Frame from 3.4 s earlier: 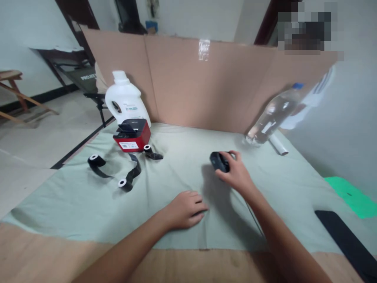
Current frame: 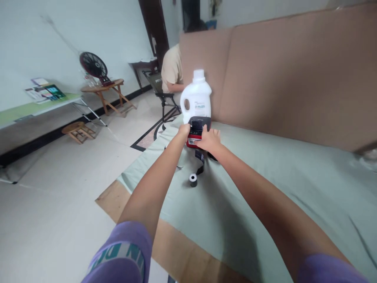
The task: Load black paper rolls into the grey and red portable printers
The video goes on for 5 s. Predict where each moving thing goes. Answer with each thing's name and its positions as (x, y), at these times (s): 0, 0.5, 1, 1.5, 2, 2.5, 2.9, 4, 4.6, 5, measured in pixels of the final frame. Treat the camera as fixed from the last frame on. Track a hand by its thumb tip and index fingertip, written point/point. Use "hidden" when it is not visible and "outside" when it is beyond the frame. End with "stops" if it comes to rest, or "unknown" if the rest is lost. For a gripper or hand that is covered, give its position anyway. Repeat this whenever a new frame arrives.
red portable printer: (199, 132) (198, 129) (274, 147) (308, 198) (297, 195) (304, 197) (304, 197) stops
black paper roll: hidden hidden hidden hidden hidden hidden hidden (309, 183) (293, 185) (291, 179)
left hand: (192, 122)/(192, 122) (191, 125)/(194, 123) (258, 148)/(255, 133) (296, 202)/(281, 175) (278, 196)/(271, 174) (285, 206)/(288, 208) (280, 201)/(288, 200) (295, 192)/(292, 170) (293, 191)/(297, 188) (301, 187)/(296, 176)
right hand: (195, 141)/(206, 127) (197, 144)/(200, 132) (258, 172)/(283, 148) (299, 221)/(322, 195) (294, 220)/(323, 192) (294, 221)/(331, 195) (293, 221)/(330, 196) (296, 222)/(326, 195) (300, 225)/(326, 197) (302, 225)/(326, 197)

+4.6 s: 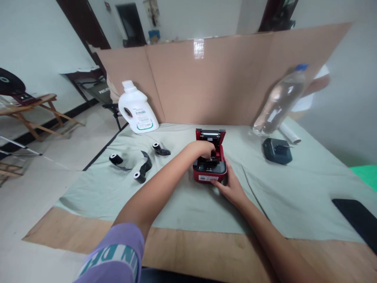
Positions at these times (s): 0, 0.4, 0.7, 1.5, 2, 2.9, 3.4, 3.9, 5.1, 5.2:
black paper roll: (211, 156) (195, 151) (114, 151) (128, 166) stops
black paper roll: (139, 177) (139, 177) (139, 177) (139, 177) (140, 169) (210, 158) (209, 159) (209, 160) (210, 166) (210, 166)
left hand: (209, 159)/(214, 157) (196, 153)/(197, 147) (123, 149)/(121, 151) (124, 166)/(123, 160) (147, 164)/(142, 150) (211, 179)/(206, 172) (208, 180)/(210, 173) (207, 183)/(212, 183) (212, 181)/(219, 180) (211, 181)/(218, 181)
right hand: (212, 179)/(223, 156) (212, 179)/(223, 156) (212, 179)/(223, 156) (211, 178)/(223, 156) (209, 173)/(210, 155) (212, 154)/(212, 153) (208, 152)/(211, 155) (222, 131)/(227, 137) (222, 148)/(219, 143) (222, 148)/(219, 143)

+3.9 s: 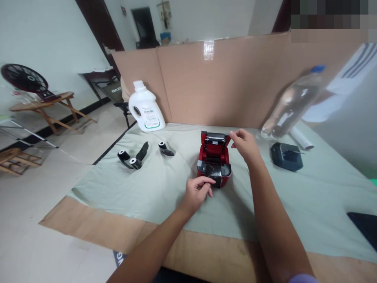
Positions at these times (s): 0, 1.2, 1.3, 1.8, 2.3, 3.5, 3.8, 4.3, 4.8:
black paper roll: (213, 161) (214, 167) (214, 167) (212, 172) hidden hidden hidden hidden hidden
black paper roll: (163, 147) (163, 147) (163, 147) (163, 147) (165, 147) (147, 164) stops
left hand: (210, 184)/(215, 184) (216, 182)/(223, 182) (214, 182)/(222, 182) (206, 184)/(214, 179) (162, 151)/(165, 143) (203, 158)/(203, 146) (203, 158)/(203, 146) (203, 158)/(202, 148) (200, 164)/(200, 153)
right hand: (228, 133)/(233, 139) (228, 150)/(225, 145) (228, 150)/(225, 145) (225, 160)/(231, 144) (226, 159)/(229, 144) (228, 160)/(227, 147) (227, 162)/(226, 146) (227, 162)/(224, 149) unknown

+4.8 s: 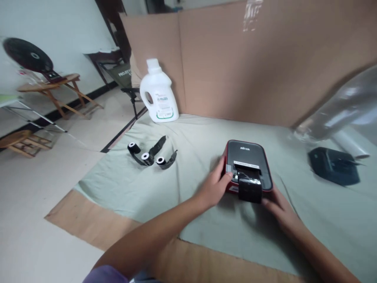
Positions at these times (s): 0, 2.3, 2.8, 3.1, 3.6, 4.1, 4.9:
red portable printer: (247, 167) (164, 126) stops
dark grey portable printer: (334, 167) (334, 167) (327, 166) (290, 158) (236, 157) (239, 157) (237, 172)
left hand: (230, 169)/(225, 154) (249, 187)/(254, 177) (247, 189)/(252, 176) (246, 192)/(252, 179) (241, 213)/(245, 195) (233, 192)/(235, 193) (234, 194)/(228, 163)

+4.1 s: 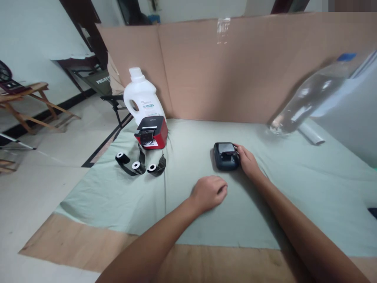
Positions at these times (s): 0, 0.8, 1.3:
dark grey portable printer: (226, 156) (227, 170) (226, 170)
left hand: (224, 189)/(227, 190) (226, 190)/(217, 163) (224, 189)/(217, 163)
right hand: (239, 147)/(232, 145) (232, 183)/(236, 157) (231, 183)/(236, 158)

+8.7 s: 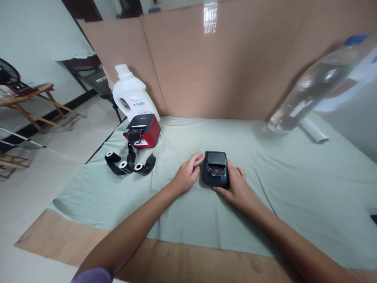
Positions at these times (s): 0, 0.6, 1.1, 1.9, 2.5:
left hand: (199, 168)/(205, 155) (210, 154)/(212, 147) (215, 160)/(216, 161) (213, 155)/(215, 157) (213, 163)/(215, 159)

